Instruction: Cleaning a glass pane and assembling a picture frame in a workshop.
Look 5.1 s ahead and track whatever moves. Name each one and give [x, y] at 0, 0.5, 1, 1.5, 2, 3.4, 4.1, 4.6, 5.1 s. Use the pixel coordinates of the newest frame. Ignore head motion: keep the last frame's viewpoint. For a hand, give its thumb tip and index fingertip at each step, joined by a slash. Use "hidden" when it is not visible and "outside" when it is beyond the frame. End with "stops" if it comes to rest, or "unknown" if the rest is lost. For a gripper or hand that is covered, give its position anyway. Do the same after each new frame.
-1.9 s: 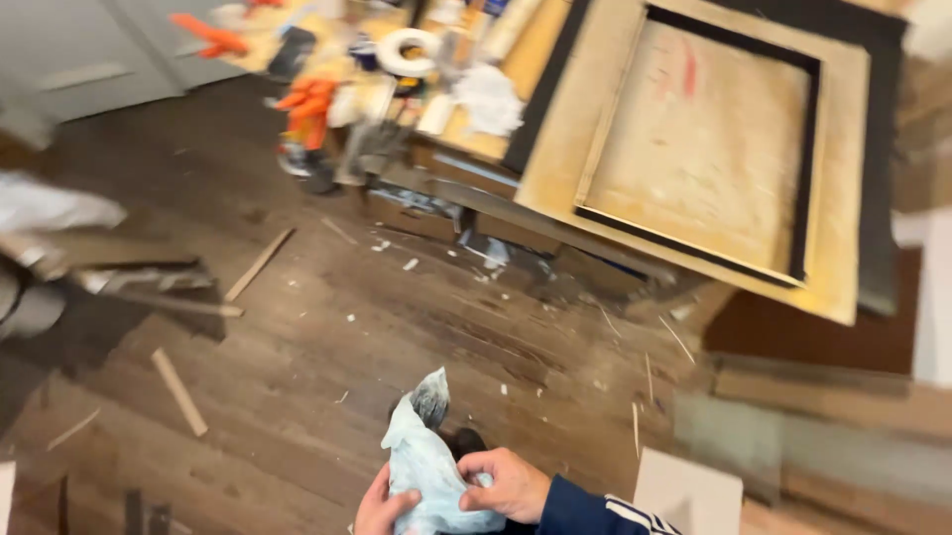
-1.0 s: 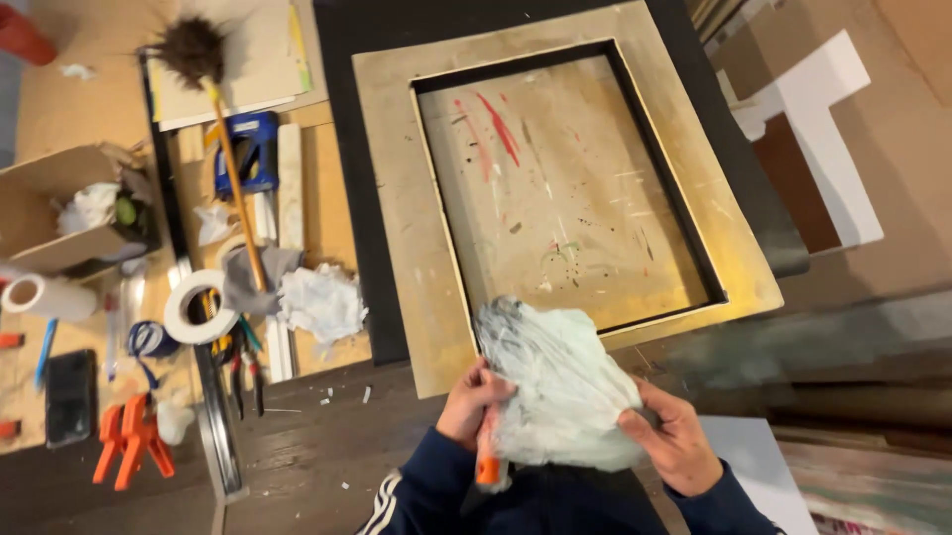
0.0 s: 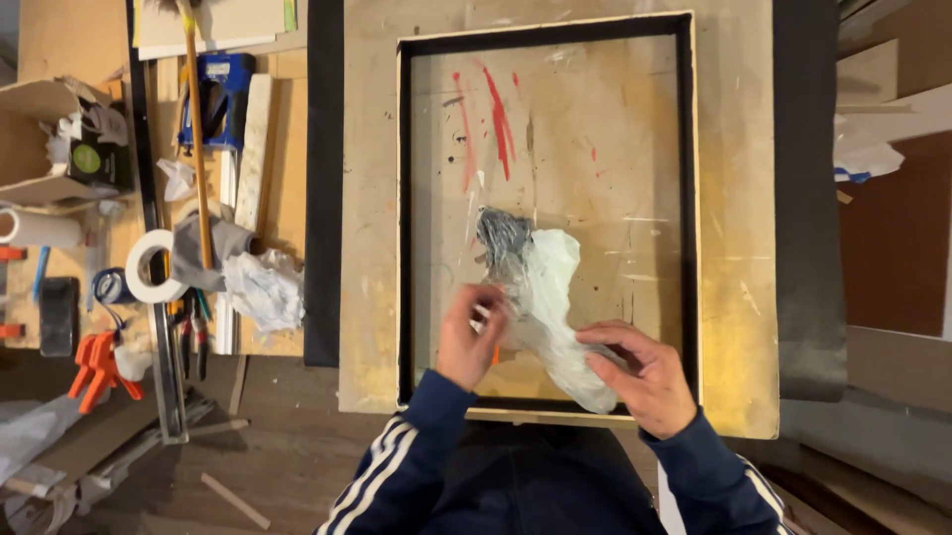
pale plastic bag with orange-handled brush: [535, 305] [577, 280] [582, 273] [591, 320] [587, 313] [565, 309] stops
black foam brush: hidden hidden hidden hidden hidden [695, 285] [657, 66] [657, 53] [660, 53]
left hand: [496, 312]/[481, 285] [529, 280]/[522, 261] [550, 302]/[543, 288] [541, 308]/[533, 300] [518, 294]/[511, 285] [480, 272]/[466, 250] [584, 420]/[591, 383] stops
right hand: [592, 357]/[584, 337] [718, 315]/[722, 297] [549, 297]/[551, 268] [574, 354]/[578, 326] [596, 356]/[602, 350] [670, 343]/[660, 322] [643, 102]/[640, 101] [640, 90]/[639, 89] [641, 84]/[639, 85]

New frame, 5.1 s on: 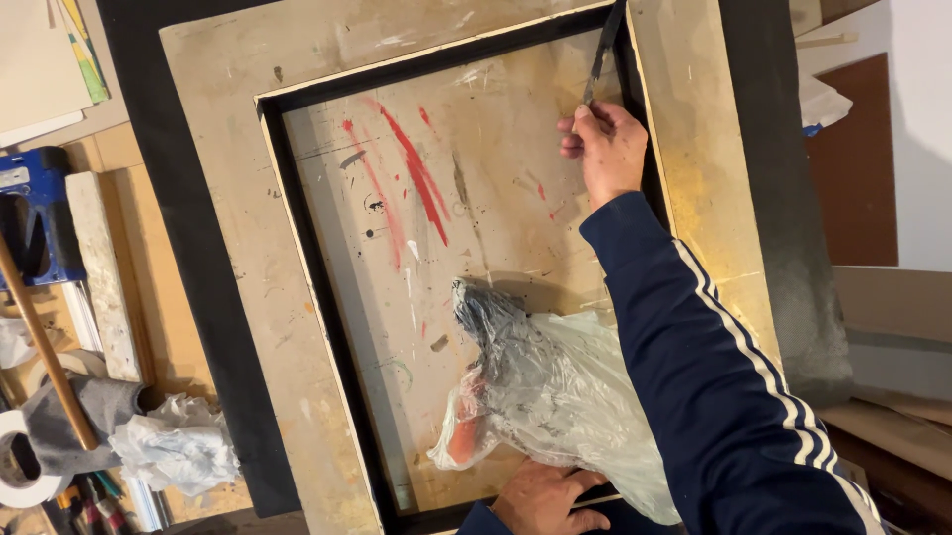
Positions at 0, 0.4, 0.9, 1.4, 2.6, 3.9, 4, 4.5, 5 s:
pale plastic bag with orange-handled brush: [547, 389] [547, 389] [547, 389] [547, 389] [547, 389] [549, 368] [550, 376] [559, 382] [542, 359]
black foam brush: [598, 67] [602, 63] [546, 119] [568, 134] [523, 230] outside outside outside [803, 525]
left hand: [606, 528]/[602, 471] [607, 528]/[601, 472] [607, 529]/[611, 462] [600, 530]/[607, 461] [348, 442]/[356, 435] outside/[626, 503] [645, 522]/[622, 505] [616, 525]/[624, 503] [643, 531]/[646, 486]
right hand: [583, 109]/[580, 106] [586, 101]/[583, 99] [548, 174]/[551, 163] [566, 194]/[569, 184] [556, 270]/[533, 273] outside outside outside outside

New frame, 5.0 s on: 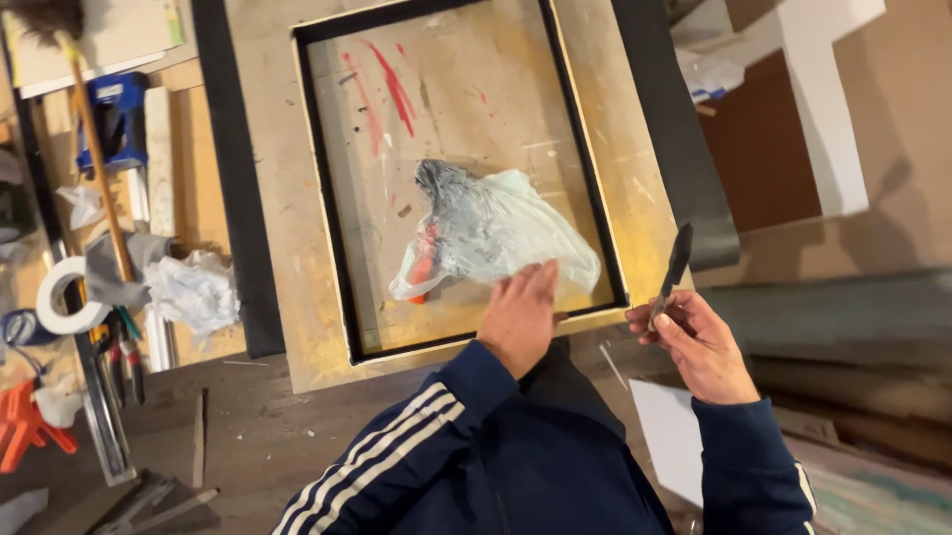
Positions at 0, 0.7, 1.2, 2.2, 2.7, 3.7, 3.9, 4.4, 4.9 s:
pale plastic bag with orange-handled brush: [491, 230] [508, 236] [520, 225] [519, 210] [493, 216] [541, 242] [540, 243] [498, 241] [481, 244]
black foam brush: [669, 282] [686, 310] [536, 341] [484, 239] [478, 245] hidden hidden hidden hidden
left hand: [556, 318]/[555, 275] [492, 271]/[499, 272] [464, 252]/[487, 224] [427, 257]/[452, 218] [399, 261]/[406, 212] [452, 214]/[431, 216] [456, 219]/[431, 210] [434, 219]/[427, 216] [419, 229]/[400, 226]
right hand: [664, 319]/[654, 309] [687, 343]/[680, 335] [578, 386]/[570, 366] [494, 273]/[503, 260] [485, 265]/[488, 248] [488, 275]/[494, 246] [463, 312]/[468, 287] [457, 211]/[456, 193] [439, 206]/[441, 206]

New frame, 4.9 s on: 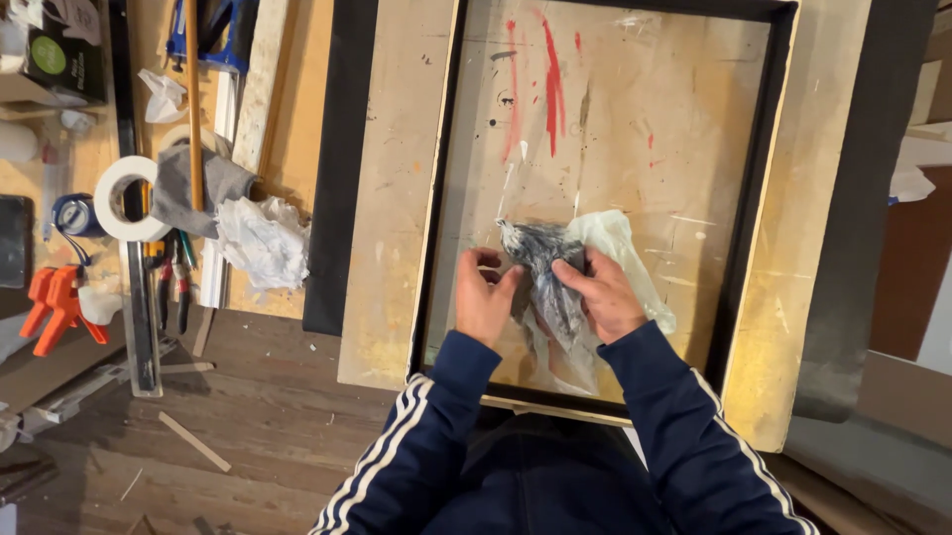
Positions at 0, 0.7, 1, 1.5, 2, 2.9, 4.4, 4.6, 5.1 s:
pale plastic bag with orange-handled brush: [568, 290] [581, 293] [577, 294] [596, 286] [572, 291] [563, 360] [558, 278] [587, 284] [594, 318]
left hand: [521, 273]/[501, 257] [568, 294]/[576, 279] [564, 293]/[564, 293] [562, 300]/[574, 282] [570, 306]/[570, 285] [556, 343]/[571, 324] [568, 340]/[553, 293] [588, 349]/[557, 304] [590, 379]/[560, 326]
right hand: [559, 266]/[556, 259] [615, 257]/[582, 249] [597, 257]/[604, 243] [577, 291]/[576, 269] [607, 295]/[645, 250] [600, 353]/[571, 291] [603, 358]/[621, 310] [590, 369]/[593, 329] [590, 362]/[583, 335]

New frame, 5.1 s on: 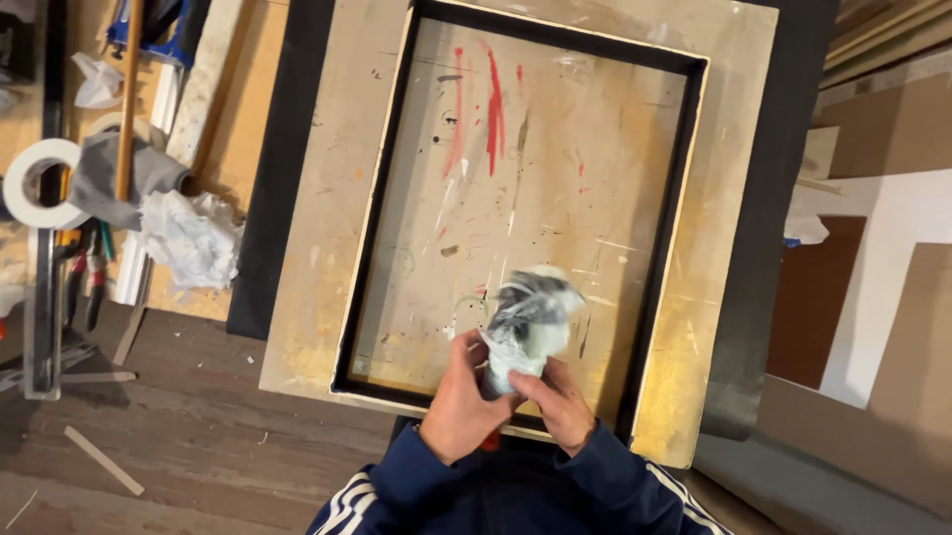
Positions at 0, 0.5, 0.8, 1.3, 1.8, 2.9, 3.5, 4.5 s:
pale plastic bag with orange-handled brush: [524, 330] [482, 307] [461, 283] [475, 274] [452, 250] [511, 237] [515, 228] [502, 259]
left hand: [515, 389]/[490, 336] [456, 360]/[450, 303] [412, 331]/[426, 285] [427, 323]/[410, 290] [462, 345]/[456, 326] [490, 243]/[490, 227] [485, 244]/[488, 228] [349, 158]/[345, 133]
right hand: [518, 373]/[515, 347] [472, 347]/[466, 352] [440, 325]/[437, 322] [464, 286]/[463, 274] [529, 286]/[537, 263] [507, 339]/[490, 319] [485, 277]/[489, 279] [633, 135]/[625, 134]

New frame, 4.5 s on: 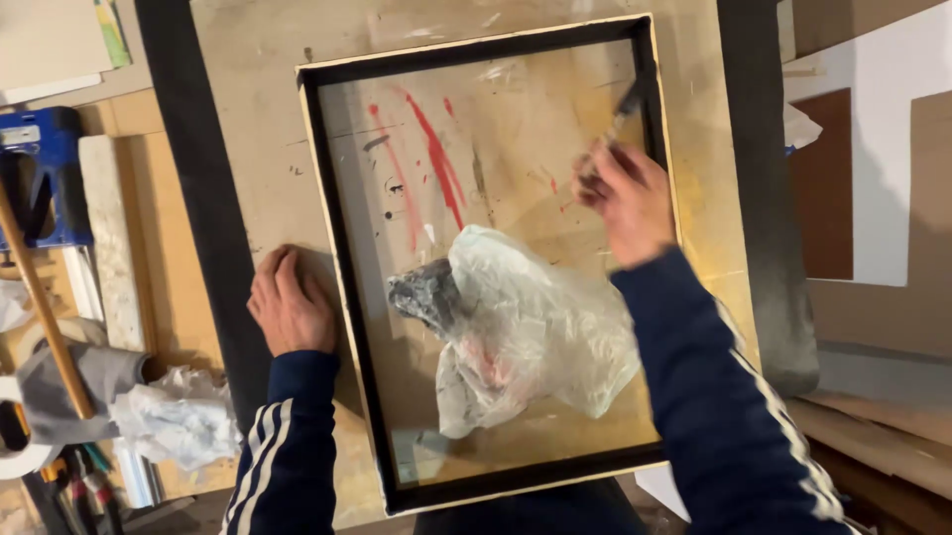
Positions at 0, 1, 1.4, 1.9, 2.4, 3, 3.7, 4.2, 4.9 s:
black foam brush with pale wooden handle: [614, 126] [612, 74] [514, 125] [611, 87] [618, 79] [528, 123] [621, 73] [622, 156] [619, 84]
right hand: [607, 158]/[597, 155] [604, 86]/[592, 89] [531, 151]/[518, 153] [601, 114]/[593, 114] [609, 95]/[599, 97] [542, 151]/[530, 155] [613, 93]/[603, 99] [611, 171]/[604, 171] [591, 113]/[598, 111]

